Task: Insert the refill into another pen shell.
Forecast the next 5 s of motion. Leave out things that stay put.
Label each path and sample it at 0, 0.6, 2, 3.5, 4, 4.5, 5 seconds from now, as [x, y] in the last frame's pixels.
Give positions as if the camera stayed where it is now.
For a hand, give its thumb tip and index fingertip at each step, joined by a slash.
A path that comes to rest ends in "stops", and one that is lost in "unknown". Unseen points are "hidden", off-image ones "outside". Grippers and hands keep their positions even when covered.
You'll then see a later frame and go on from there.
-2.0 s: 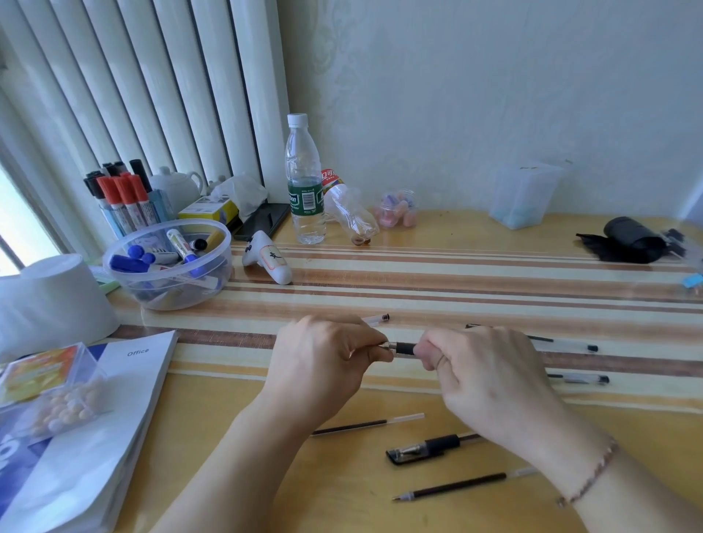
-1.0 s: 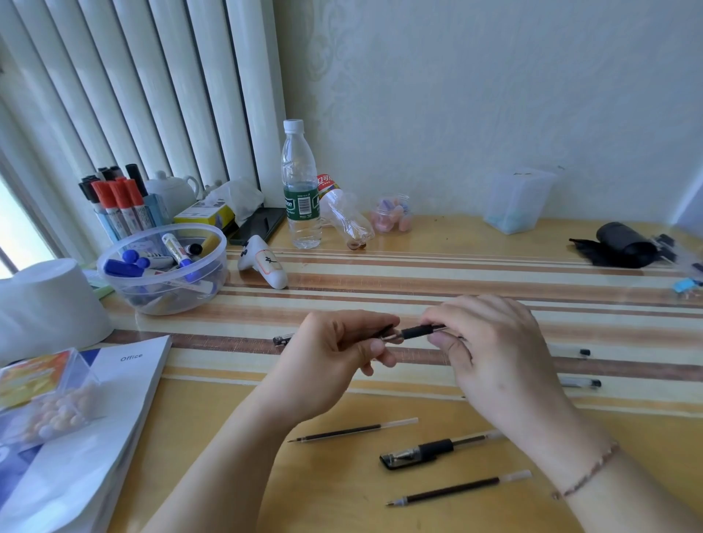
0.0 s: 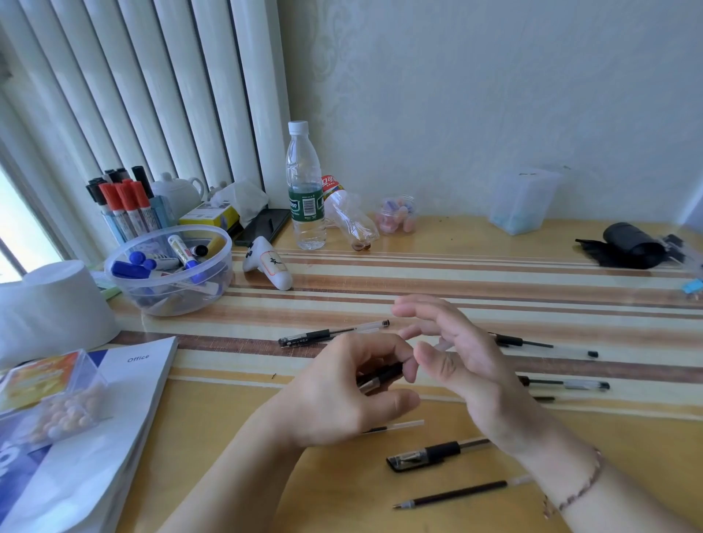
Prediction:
clear gel pen with black grip: [402, 367] [366, 405] [375, 414] stops
clear gel pen with black grip: [533, 344] [533, 344] [450, 361] [439, 355] [424, 337] [440, 341] [535, 295]
left hand: [417, 394]/[406, 385] [349, 313]/[357, 316] [417, 366]/[413, 370] [414, 351]/[406, 354] [386, 321]/[362, 354] [387, 312]/[364, 354] [345, 294]/[338, 325]
right hand: [418, 347]/[389, 316] [368, 396]/[360, 370] [425, 359]/[421, 367] [439, 348]/[439, 368] [425, 345]/[416, 331] [418, 354]/[439, 342] [502, 291]/[499, 297]

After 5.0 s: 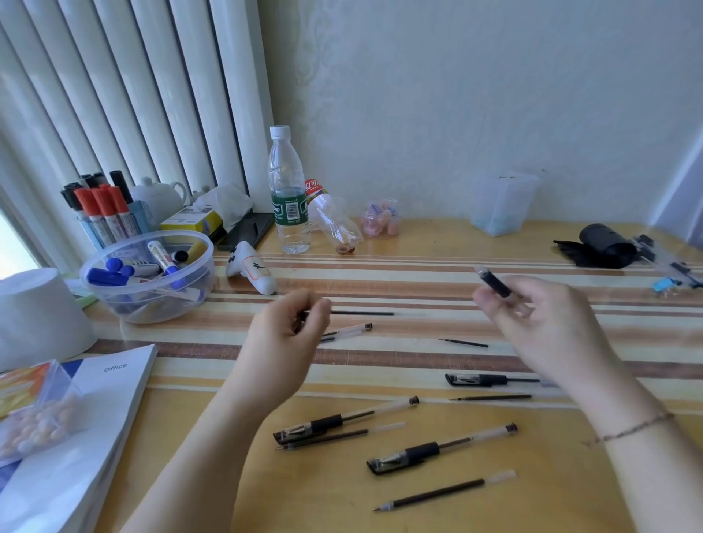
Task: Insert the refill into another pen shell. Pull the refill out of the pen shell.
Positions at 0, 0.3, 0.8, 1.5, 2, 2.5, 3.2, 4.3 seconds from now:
clear gel pen with black grip: [509, 296] [459, 334] [505, 321] [498, 321] [457, 337] [454, 337] [477, 305] [482, 306]
black ink refill: [368, 313] [412, 338] [461, 357] [446, 349] stops
black ink refill: [479, 345] [479, 345] [479, 345] [476, 328] [421, 342] [416, 342] [383, 313] [389, 320]
pen cap with black clip: hidden hidden hidden [337, 346] [346, 347] [346, 349] [318, 331] [324, 336]
left hand: [325, 298]/[319, 329] [361, 315]/[360, 344] [336, 307]/[340, 337] [372, 348]/[369, 342] [387, 346]/[381, 341] [384, 349]/[379, 346] [348, 323]/[353, 326] [354, 331]/[359, 334]
right hand: [478, 293]/[476, 298] [429, 343]/[424, 336] [486, 335]/[498, 346] [486, 325]/[490, 333] [440, 341]/[436, 344] [442, 343]/[428, 341] [470, 296]/[462, 316] [466, 314]/[453, 306]

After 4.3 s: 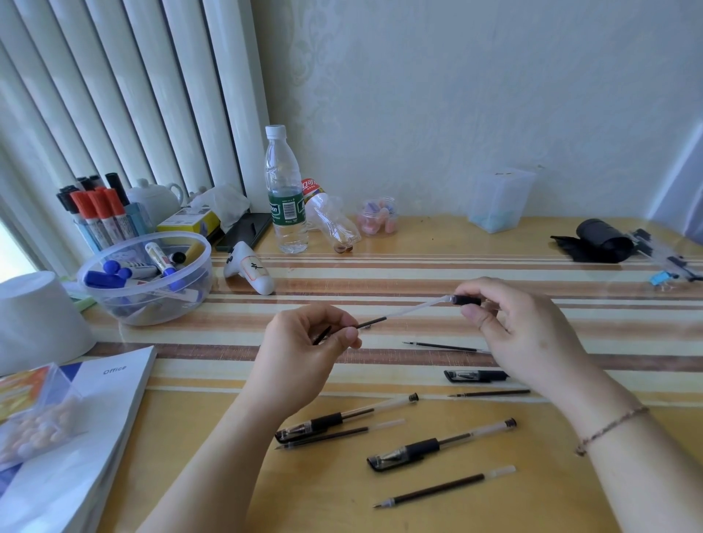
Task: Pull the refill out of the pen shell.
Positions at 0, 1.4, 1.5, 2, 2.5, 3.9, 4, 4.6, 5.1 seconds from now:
clear gel pen with black grip: [479, 302] [416, 355] [414, 353] [443, 293] [465, 284] [433, 312] [431, 314] [512, 267] [470, 336]
clear gel pen with black grip: [361, 329] [361, 329] [361, 329] [361, 329] [361, 329] [361, 329] [361, 329] [361, 329] [316, 337]
pen cap with black clip: [322, 335] hidden hidden [344, 329] [368, 328] [410, 351] [408, 352] [500, 317] hidden
left hand: [353, 329]/[357, 333] [388, 360]/[384, 362] [382, 362]/[380, 367] [340, 335]/[366, 311] [363, 341]/[376, 323] [420, 373]/[419, 320] [417, 372]/[419, 320] [380, 330]/[370, 309] [306, 332]/[303, 317]
right hand: [464, 311]/[451, 303] [399, 369]/[404, 360] [400, 363]/[408, 366] [451, 311]/[440, 305] [468, 272]/[434, 279] [434, 301]/[453, 241] [430, 303]/[455, 240] [503, 283]/[511, 237] [467, 334]/[458, 321]

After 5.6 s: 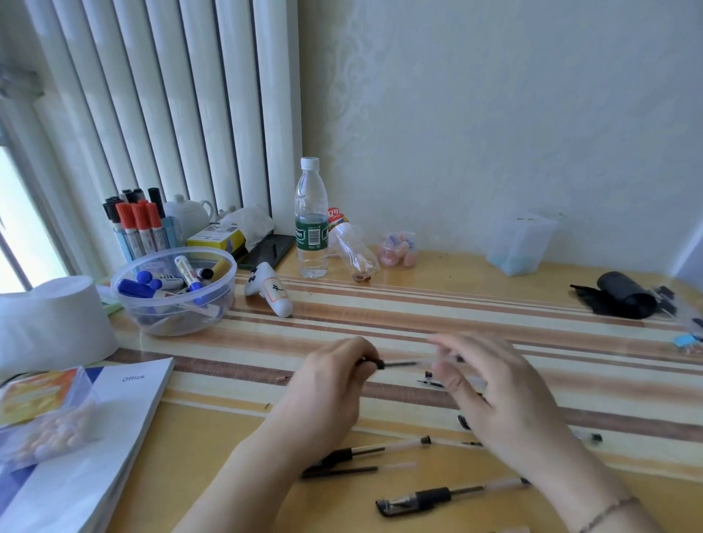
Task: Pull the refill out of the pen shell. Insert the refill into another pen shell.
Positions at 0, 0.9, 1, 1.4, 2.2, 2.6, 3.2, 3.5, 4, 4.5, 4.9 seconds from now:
clear gel pen with black grip: [401, 364] [418, 370] [417, 369] [437, 379] [581, 345] [506, 352] [463, 379] [446, 371] [514, 340] [508, 329] [497, 332]
black ink refill: hidden hidden hidden hidden [411, 339] [392, 347] [412, 389] [373, 400] stops
black ink refill: hidden hidden hidden hidden [353, 368] [353, 368] [339, 372] [341, 364] [398, 348] [404, 355] [411, 362]
left hand: [368, 358]/[377, 363] [371, 356]/[344, 388] [369, 351]/[344, 385] [371, 348]/[357, 385] [357, 333]/[356, 366] [348, 334]/[348, 360] [319, 372]/[316, 370] [314, 355]/[318, 364] [363, 349]/[371, 365] [363, 355]/[370, 366] [365, 362]/[371, 372]
right hand: [433, 364]/[424, 344] [433, 373]/[429, 370] [432, 367]/[430, 382] [442, 364]/[437, 394] [578, 291]/[545, 305] [454, 361]/[454, 363] [435, 378]/[440, 389] [416, 364]/[419, 387] [475, 325]/[462, 327] [467, 333]/[455, 331] [447, 352]/[434, 349]

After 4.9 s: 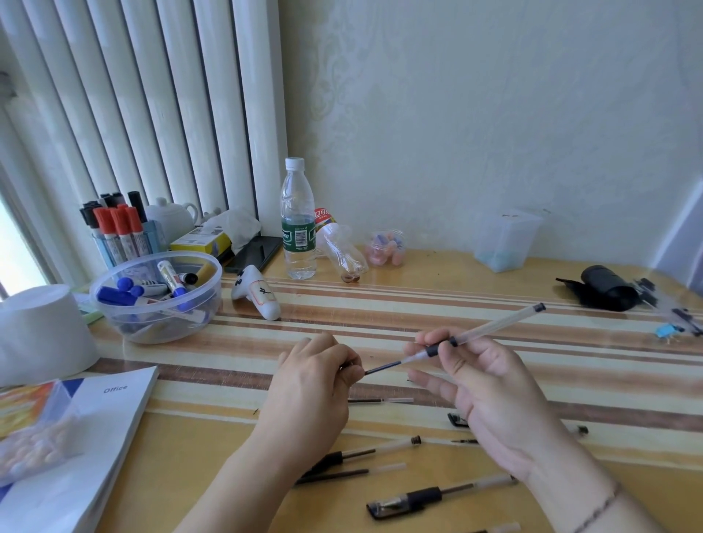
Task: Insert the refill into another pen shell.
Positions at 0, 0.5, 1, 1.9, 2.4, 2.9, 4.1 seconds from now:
clear gel pen with black grip: [479, 331] [489, 337] [452, 348] [449, 354] [435, 366] [433, 374] [418, 378]
black ink refill: [399, 362] [475, 313] hidden hidden hidden hidden hidden
left hand: [354, 363]/[359, 373] [353, 330]/[358, 319] [410, 384]/[387, 372] [398, 381]/[392, 375] [384, 383]/[377, 374] [380, 389]/[379, 385] [378, 386]/[359, 385]
right hand: [435, 350]/[422, 348] [486, 333]/[468, 322] [429, 355]/[440, 342] [423, 342]/[416, 357] [442, 346]/[449, 357] [439, 348]/[455, 384] [431, 339]/[462, 399]

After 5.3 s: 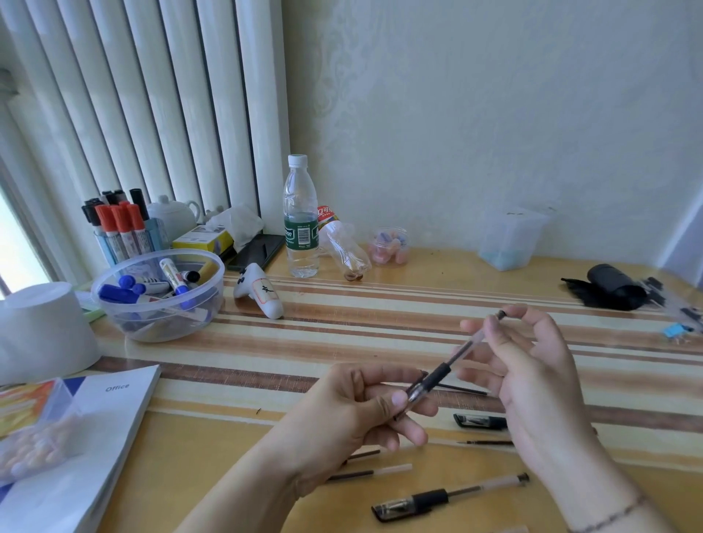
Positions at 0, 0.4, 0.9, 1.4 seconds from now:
clear gel pen with black grip: [453, 360] [408, 327] [406, 332] [384, 321]
left hand: [411, 393]/[426, 379] [327, 323]/[383, 315] [313, 318]/[377, 327] [357, 329]/[374, 329]
right hand: [483, 322]/[496, 310] [460, 365]/[472, 295] [429, 388]/[474, 297] [432, 356]/[455, 302]

